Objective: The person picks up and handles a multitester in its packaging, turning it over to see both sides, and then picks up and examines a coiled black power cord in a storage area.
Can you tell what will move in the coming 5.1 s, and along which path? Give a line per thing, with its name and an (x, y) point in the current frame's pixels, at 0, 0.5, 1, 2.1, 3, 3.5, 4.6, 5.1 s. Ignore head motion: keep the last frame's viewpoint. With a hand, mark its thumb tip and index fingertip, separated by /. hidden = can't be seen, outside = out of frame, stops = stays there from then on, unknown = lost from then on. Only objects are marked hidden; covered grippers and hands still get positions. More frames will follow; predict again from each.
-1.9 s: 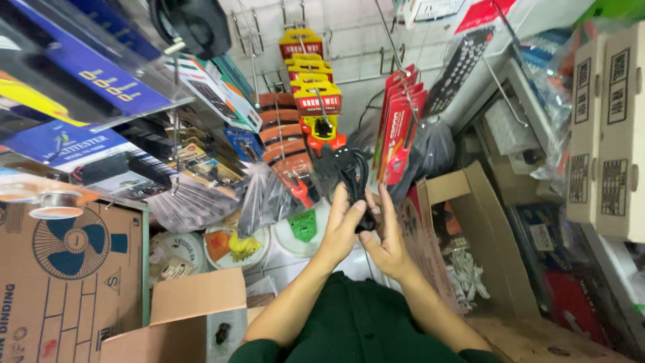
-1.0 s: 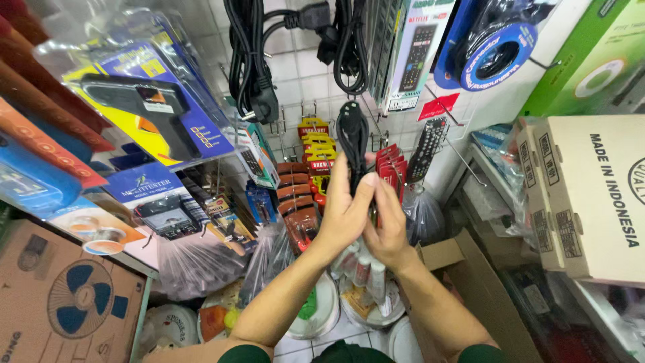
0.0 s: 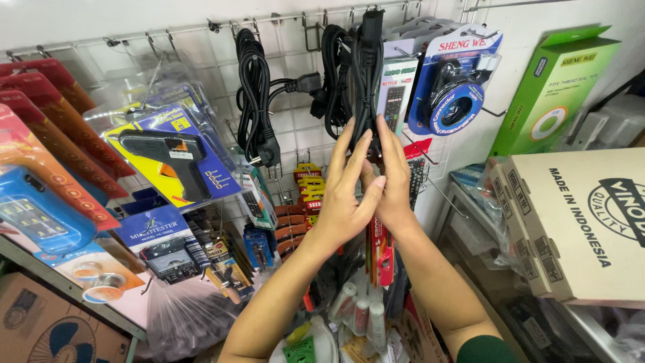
coiled black power cord: (365, 91) (362, 80) (355, 79) (310, 113) hidden hidden hidden hidden
thick coiled black power cord: hidden hidden hidden hidden hidden (456, 323) (434, 334) (447, 330)
left hand: (382, 179)/(368, 133) (376, 163)/(359, 117) (364, 146)/(344, 110) (383, 263)/(393, 240) (411, 340)/(416, 325) (431, 349)/(435, 338) (426, 307)/(429, 300) (439, 320)/(442, 314)
right hand: (362, 160)/(382, 117) (357, 146)/(374, 105) (349, 141)/(356, 96) (397, 302)/(401, 255) outside/(425, 351) outside (423, 358)/(440, 335) (441, 346)/(453, 342)

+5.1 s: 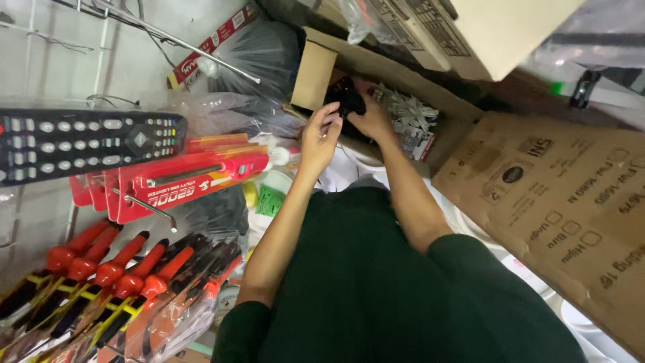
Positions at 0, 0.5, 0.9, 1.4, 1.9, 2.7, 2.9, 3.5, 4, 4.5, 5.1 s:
thick coiled black power cord: (349, 98) (381, 129) (375, 144) (386, 167) (348, 184) (349, 196) (356, 201) (349, 198) (344, 188) (351, 194) (349, 187)
small coiled black power cord: hidden (357, 111) (345, 122) (332, 173) (313, 172) (320, 184) (326, 185) (317, 180) (317, 185) (320, 191) (317, 182)
left hand: (339, 121)/(337, 105) (375, 123)/(361, 104) (367, 140)/(361, 114) (327, 156)/(346, 147) (343, 167)/(348, 148) (355, 189)/(358, 176) (358, 196)/(361, 189) (350, 188)/(357, 182) (352, 191)/(355, 179) (354, 196)/(359, 178) (355, 190)/(356, 181)
right hand: (350, 116)/(358, 95) (372, 164)/(396, 127) (388, 169)/(391, 139) (403, 191)/(394, 152) (374, 229)/(375, 191) (367, 207)/(369, 200) (376, 208)/(379, 203) (374, 201)/(374, 197) (372, 185)/(371, 182) (367, 185)/(367, 184) (365, 183)/(368, 183)

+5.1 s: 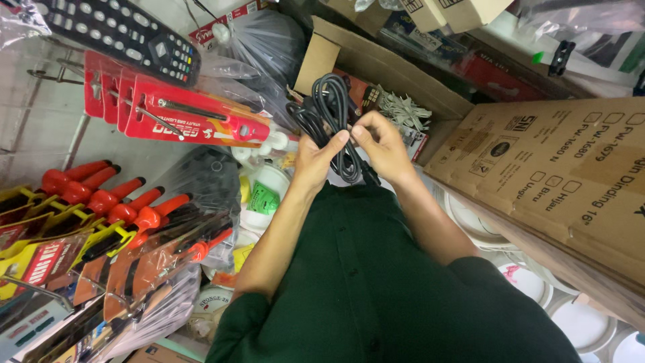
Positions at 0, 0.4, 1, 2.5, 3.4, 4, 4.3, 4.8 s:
thick coiled black power cord: (338, 123) (335, 124) (323, 116) (391, 113) (392, 122) (389, 127) (379, 121) (390, 121)
small coiled black power cord: (309, 125) (307, 127) (301, 129) (314, 137) (361, 144) (359, 149) (353, 143) (357, 141)
left hand: (344, 134)/(345, 128) (340, 133)/(344, 122) (332, 128)/(331, 113) (338, 126)/(341, 126) (377, 156)/(369, 146) (374, 162)/(368, 157) (371, 155)/(364, 156) (380, 156)/(376, 142)
right hand: (354, 130)/(356, 132) (350, 127)/(353, 125) (336, 152)/(338, 116) (384, 119)/(392, 111) (419, 97)/(397, 96) (415, 88)/(410, 95) (420, 103)/(413, 94) (382, 134)/(380, 113)

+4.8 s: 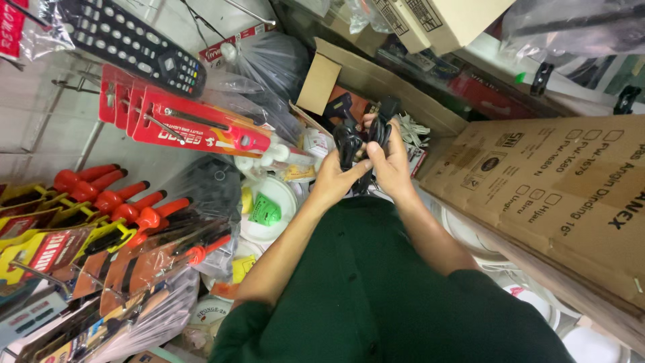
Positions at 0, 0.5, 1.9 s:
thick coiled black power cord: (379, 131) (378, 145) (281, 177)
small coiled black power cord: (349, 149) (354, 158) (259, 212)
left hand: (370, 164)/(367, 151) (375, 170)/(370, 156) (285, 209)/(271, 194)
right hand: (371, 143)/(370, 124) (374, 153)/(371, 122) (296, 197)/(282, 167)

